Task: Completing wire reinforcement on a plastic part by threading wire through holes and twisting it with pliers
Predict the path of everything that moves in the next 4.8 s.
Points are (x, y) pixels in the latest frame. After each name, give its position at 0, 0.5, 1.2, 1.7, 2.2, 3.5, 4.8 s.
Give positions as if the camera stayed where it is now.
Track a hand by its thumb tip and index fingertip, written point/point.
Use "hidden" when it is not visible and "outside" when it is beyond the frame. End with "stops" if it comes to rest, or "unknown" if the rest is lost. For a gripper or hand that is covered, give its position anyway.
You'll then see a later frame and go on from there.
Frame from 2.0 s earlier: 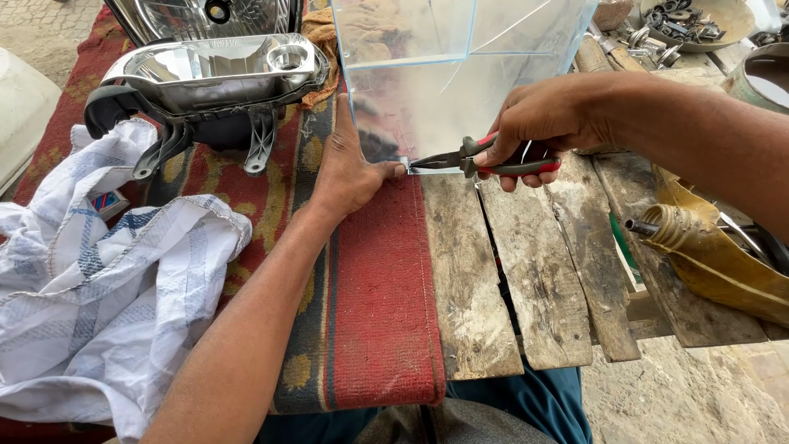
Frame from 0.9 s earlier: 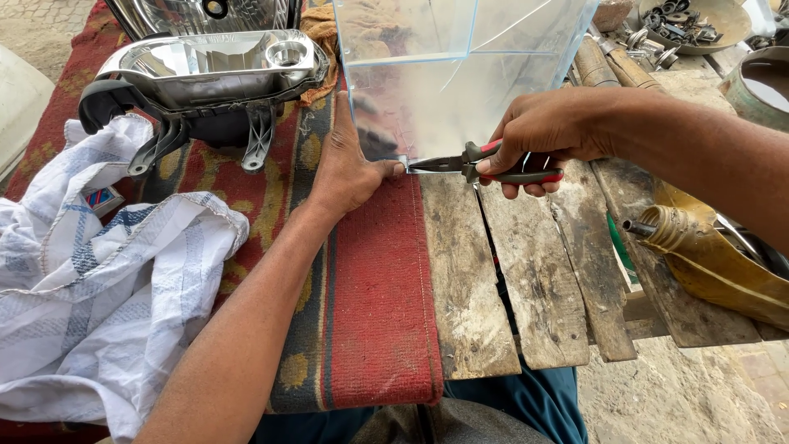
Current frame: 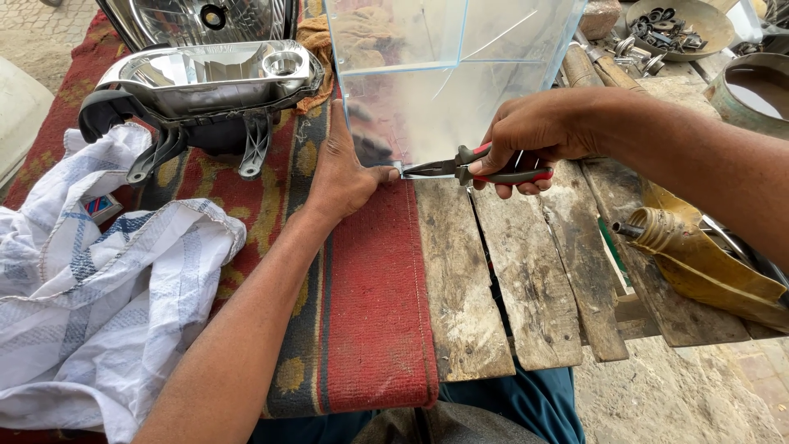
clear plastic panel with blue edges: (445, 62) (443, 50) (411, 9) (412, 11) (413, 13) (450, 46) (449, 46)
needle-nose pliers with red and grey handles: (464, 165) (490, 208) (470, 211) stops
left hand: (400, 169)/(373, 122) (400, 170)/(371, 122) (391, 174)/(339, 106) (392, 174)/(346, 118) (393, 173)/(350, 117) (392, 164)/(360, 112) (399, 167)/(367, 118)
right hand: (475, 177)/(479, 187) (508, 217)/(511, 218) (741, 62)/(781, 65) (704, 73)/(740, 121) (744, 64)/(771, 67) (419, 193)/(408, 150) (441, 199)/(410, 157)

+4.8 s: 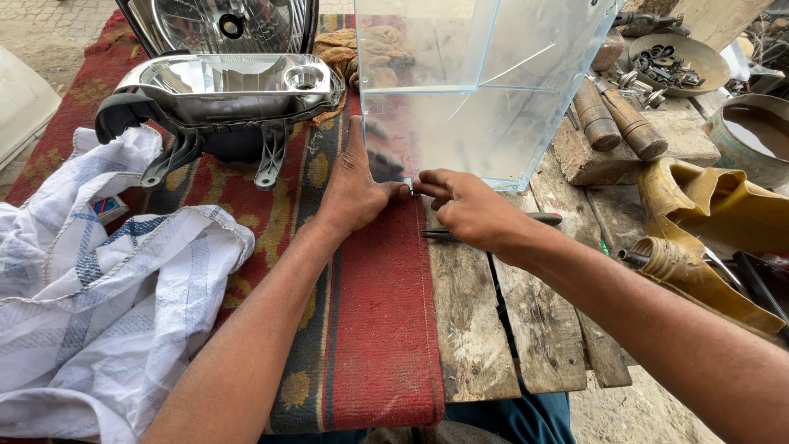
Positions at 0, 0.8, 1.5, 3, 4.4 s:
clear plastic panel with blue edges: (466, 74) (465, 76) (468, 73) (465, 67) (472, 56)
right hand: (451, 222)/(420, 178) (452, 207)/(414, 197) (430, 219)/(427, 176) (436, 200)/(419, 174) (436, 243)/(421, 203)

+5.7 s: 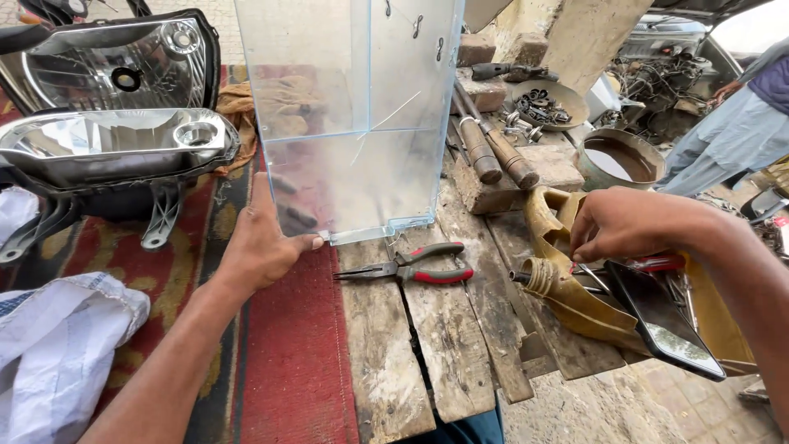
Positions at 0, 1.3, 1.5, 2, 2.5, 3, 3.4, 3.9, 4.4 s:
clear plastic panel with blue edges: (354, 99) (359, 98) (362, 97) (367, 58) (371, 35) (370, 26) (338, 50) (361, 86) (371, 93)
red-handled screwdriver: (653, 263) (577, 238) (568, 235) (347, 299) (353, 294) stops
left hand: (322, 242)/(291, 199) (323, 240)/(294, 195) (322, 240)/(294, 195) (324, 240)/(295, 196) (325, 237)/(298, 195) (314, 165)/(317, 166) (313, 160)/(312, 154) (317, 170)/(316, 163) (320, 175)/(320, 168)
right hand: (573, 256)/(569, 259) (640, 225)/(644, 215) (550, 225)/(544, 214) (336, 291)/(319, 277) (459, 48)/(451, 74) (447, 75)/(433, 105) (352, 209)/(329, 210) (357, 226)/(329, 220) (356, 226)/(329, 213)

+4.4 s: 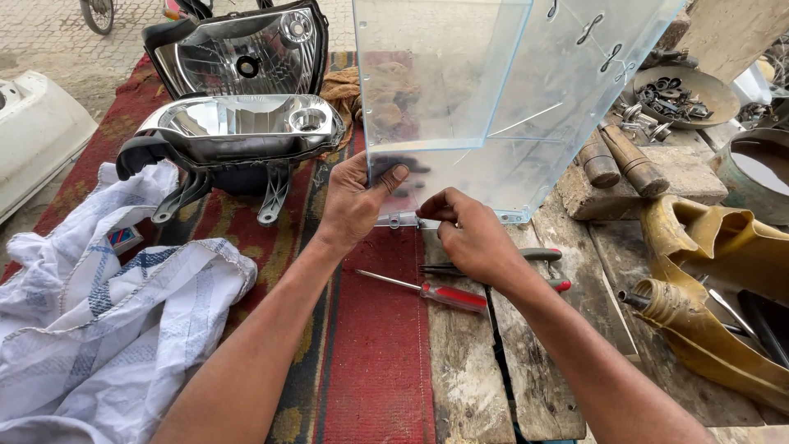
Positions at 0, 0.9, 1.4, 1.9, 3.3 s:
clear plastic panel with blue edges: (483, 86) (489, 92) (495, 85) (497, 79) (441, 152)
needle-nose pliers with red and grey handles: (469, 270) (469, 270) (469, 270) (473, 268) (561, 86)
left hand: (422, 172)/(422, 165) (420, 176)/(422, 165) (420, 174)/(421, 161) (420, 173)/(421, 160) (394, 191)/(396, 200)
right hand: (447, 226)/(421, 209) (450, 222)/(428, 208) (442, 228)/(425, 211) (468, 281)/(464, 250) (549, 97)/(560, 71)

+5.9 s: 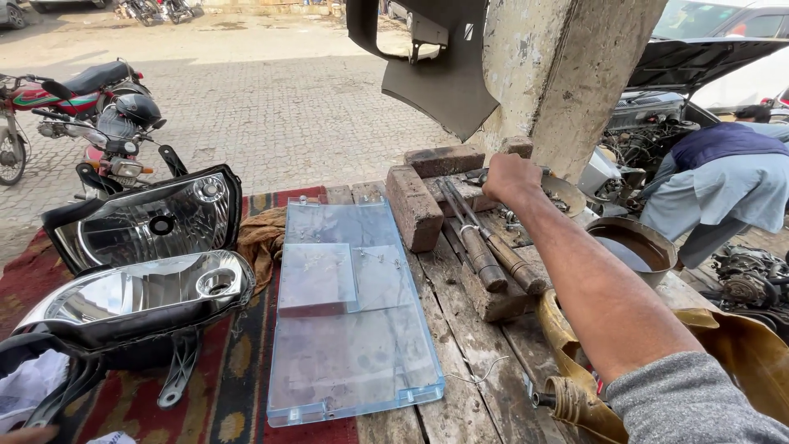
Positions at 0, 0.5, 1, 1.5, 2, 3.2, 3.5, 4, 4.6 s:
clear plastic panel with blue edges: (349, 300) (353, 294) (355, 296) (356, 251) (357, 220) (355, 187) (359, 184) (359, 188) (359, 191)
right hand: (491, 188)/(496, 186) (489, 187)/(487, 194) (493, 177)/(488, 186) (490, 179)/(489, 178) (495, 179)/(488, 181) (492, 172)/(494, 177) stops

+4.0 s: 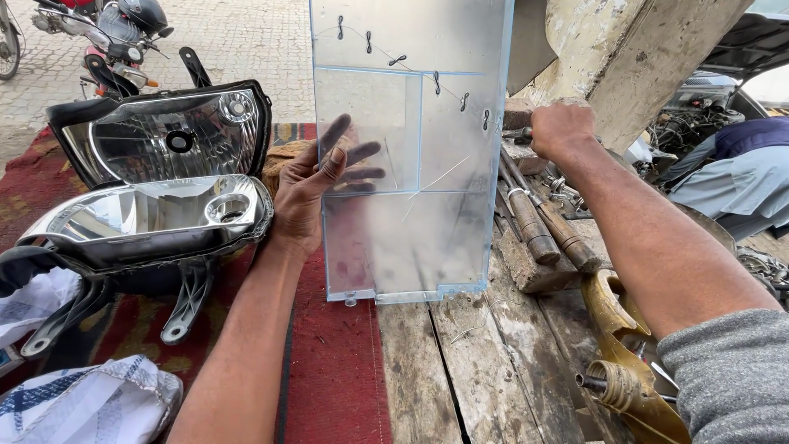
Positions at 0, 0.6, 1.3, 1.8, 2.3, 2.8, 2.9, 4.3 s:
clear plastic panel with blue edges: (409, 130) (409, 132) (407, 135) (409, 132) (410, 133) (418, 139) (422, 136) (416, 147)
left hand: (343, 151)/(344, 120) (343, 151)/(345, 120) (343, 153)/(344, 120) (343, 150)/(344, 118) (354, 159)/(348, 120) (366, 168)/(361, 128) (370, 166)/(364, 125) (379, 196)/(375, 114)
right hand: (541, 137)/(544, 140) (542, 132)/(541, 133) (530, 152)/(539, 148) (536, 147)/(545, 151) (537, 149)/(544, 152) (537, 150)/(541, 154) (535, 151)/(540, 155) (538, 149)/(544, 149)

